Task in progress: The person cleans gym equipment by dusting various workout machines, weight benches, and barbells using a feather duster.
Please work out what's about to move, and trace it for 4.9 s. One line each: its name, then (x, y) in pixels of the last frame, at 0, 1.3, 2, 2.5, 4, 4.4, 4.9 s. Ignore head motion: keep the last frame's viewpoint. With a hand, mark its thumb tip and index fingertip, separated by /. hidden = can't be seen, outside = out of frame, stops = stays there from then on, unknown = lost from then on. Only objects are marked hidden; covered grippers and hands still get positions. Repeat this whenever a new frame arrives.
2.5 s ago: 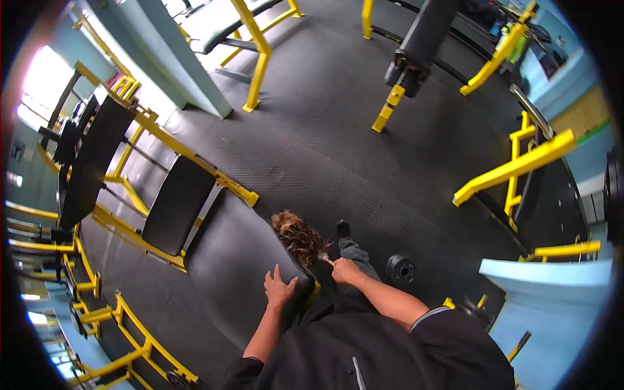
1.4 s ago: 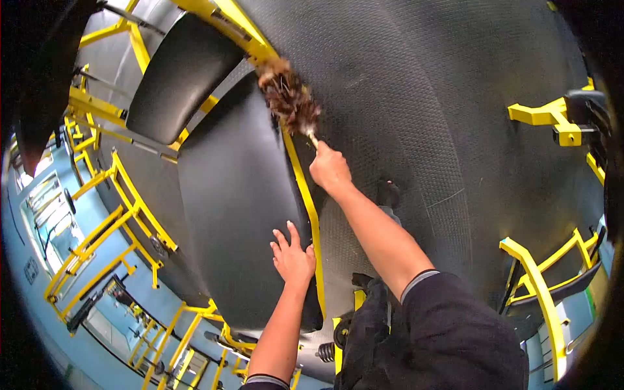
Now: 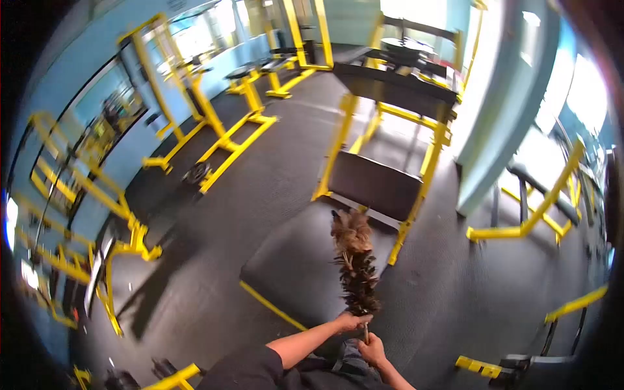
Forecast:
brown feather duster: (357, 273) (128, 284) (99, 284) (96, 305) (93, 382) outside hidden
left hand: (372, 319)/(368, 323) (147, 287)/(152, 290) (106, 280)/(108, 280) (85, 302)/(88, 304) (92, 383)/(98, 389) unknown
right hand: (357, 343)/(365, 344) (178, 289)/(182, 285) (127, 285)/(132, 287) (108, 289)/(113, 288) (83, 362)/(84, 361) (95, 388)/(96, 386) unknown

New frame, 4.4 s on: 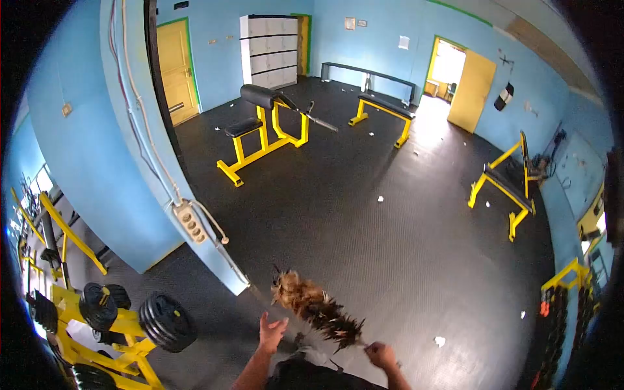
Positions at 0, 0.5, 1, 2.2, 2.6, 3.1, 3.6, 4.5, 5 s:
brown feather duster: (322, 313) (326, 238) (331, 157) (341, 114) (340, 114) (329, 112) (320, 104) (304, 94) (290, 93)
left hand: (286, 321)/(264, 313) (325, 236)/(317, 239) (326, 174)/(319, 181) (343, 114)/(338, 119) (332, 110)/(329, 115) (333, 114)/(331, 120) (342, 110)/(340, 116) (320, 102)/(318, 106) (309, 110)/(306, 115)
right hand: (366, 350)/(371, 350) (361, 263)/(363, 266) (363, 168)/(361, 171) (360, 113)/(360, 114) (349, 106)/(347, 109) (338, 103)/(337, 106) (333, 100)/(332, 102) (318, 92)/(315, 94) (305, 91)/(304, 93)

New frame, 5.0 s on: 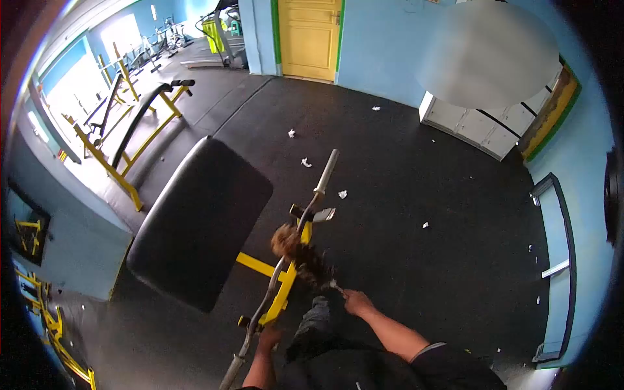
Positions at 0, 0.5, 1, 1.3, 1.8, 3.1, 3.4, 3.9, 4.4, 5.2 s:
brown feather duster: (305, 259) (316, 206) (330, 176) (334, 158) (342, 166) (351, 122) (342, 107) (315, 97) (274, 102) (198, 142)
left hand: (284, 332)/(274, 327) (284, 260)/(281, 264) (302, 246)/(296, 250) (323, 221)/(315, 226) (341, 216)/(331, 216) (342, 170)/(337, 175) (344, 145)/(335, 152) (324, 122)/(318, 133) (305, 132)/(304, 144) (187, 137)/(179, 141)
right hand: (348, 298)/(344, 293) (357, 233)/(357, 233) (365, 198)/(364, 198) (366, 176)/(366, 178) (374, 177)/(376, 180) (387, 127)/(385, 129) (375, 112)/(375, 115) (351, 90)/(352, 91) (302, 84)/(299, 87) (205, 120)/(205, 124)

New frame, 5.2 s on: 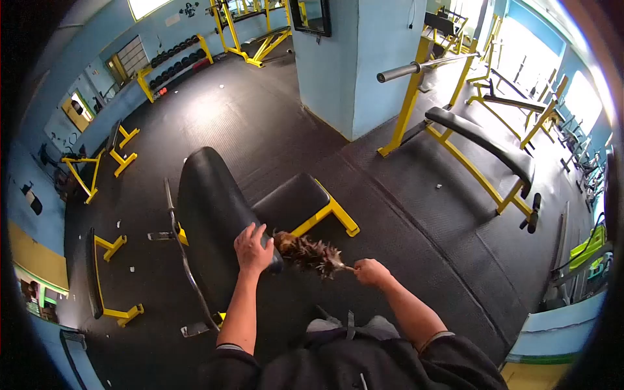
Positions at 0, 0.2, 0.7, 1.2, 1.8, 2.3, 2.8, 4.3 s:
brown feather duster: (312, 255) (285, 222) (293, 182) (288, 162) (349, 182) (345, 167) (331, 192) (351, 216)
left hand: (271, 241)/(263, 228) (276, 244)/(267, 229) (258, 200)/(250, 189) (255, 194)/(243, 185) (256, 193)/(246, 187) (259, 194)/(253, 190) (315, 191)/(309, 179) (321, 183)/(316, 178)
right hand: (358, 273)/(356, 271) (326, 243)/(325, 242) (329, 199)/(329, 201) (315, 176)/(317, 180) (366, 190)/(368, 194) (367, 192)/(370, 195) (357, 211)/(355, 212) (356, 235)/(358, 237)

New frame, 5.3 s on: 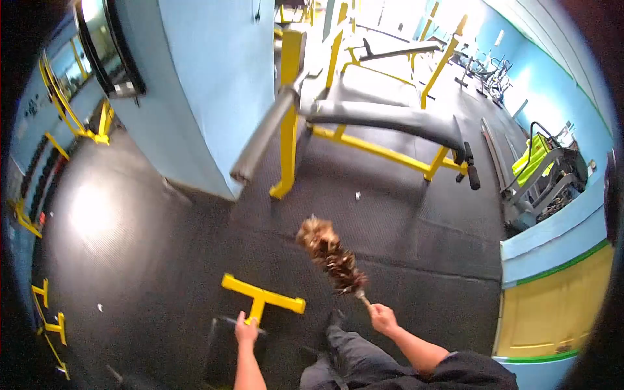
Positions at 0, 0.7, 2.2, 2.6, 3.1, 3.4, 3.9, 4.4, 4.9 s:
brown feather duster: (336, 261) (286, 146) (322, 78) (321, 82) (332, 97) (357, 106) (354, 102) (339, 121) (294, 136)
left hand: (255, 319)/(242, 313) (285, 165)/(260, 144) (304, 95)/(291, 85) (319, 75)/(305, 63) (326, 77)/(319, 69) (332, 110)/(312, 108) (333, 122)/(318, 127) (342, 128)/(327, 131) (338, 146)/(328, 154)
right hand: (370, 307)/(370, 308) (371, 182)/(371, 181) (376, 108)/(374, 109) (374, 109)/(373, 109) (385, 117)/(384, 122) (405, 109)/(404, 111) (403, 89)/(402, 90) (386, 94)/(385, 95) (339, 115)/(336, 114)

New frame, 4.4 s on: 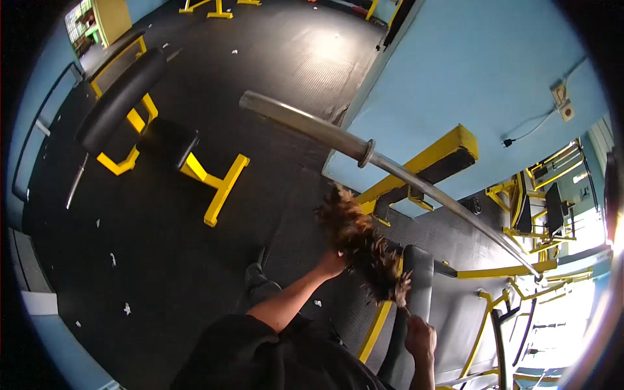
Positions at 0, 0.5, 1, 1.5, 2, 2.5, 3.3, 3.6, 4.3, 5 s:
brown feather duster: (369, 252) (364, 209) (331, 219) (337, 258) (381, 258) (398, 267) (514, 272) (513, 264) (516, 282) (492, 281)
left hand: (357, 253)/(355, 236) (344, 257)/(339, 248) (336, 249)/(330, 246) (310, 278)/(306, 276) (318, 274)/(314, 262) (353, 293)/(350, 282) (523, 274)/(531, 268) (517, 271)/(526, 261) (524, 276)/(530, 276) (523, 280)/(527, 284)
right hand: (412, 321)/(413, 320) (393, 264)/(395, 261) (350, 256)/(351, 255) (363, 292)/(366, 293) (354, 270)/(352, 273) (381, 289)/(379, 291) (484, 305)/(483, 303) (486, 304)/(484, 300) (500, 287)/(496, 284) (477, 289)/(472, 287)

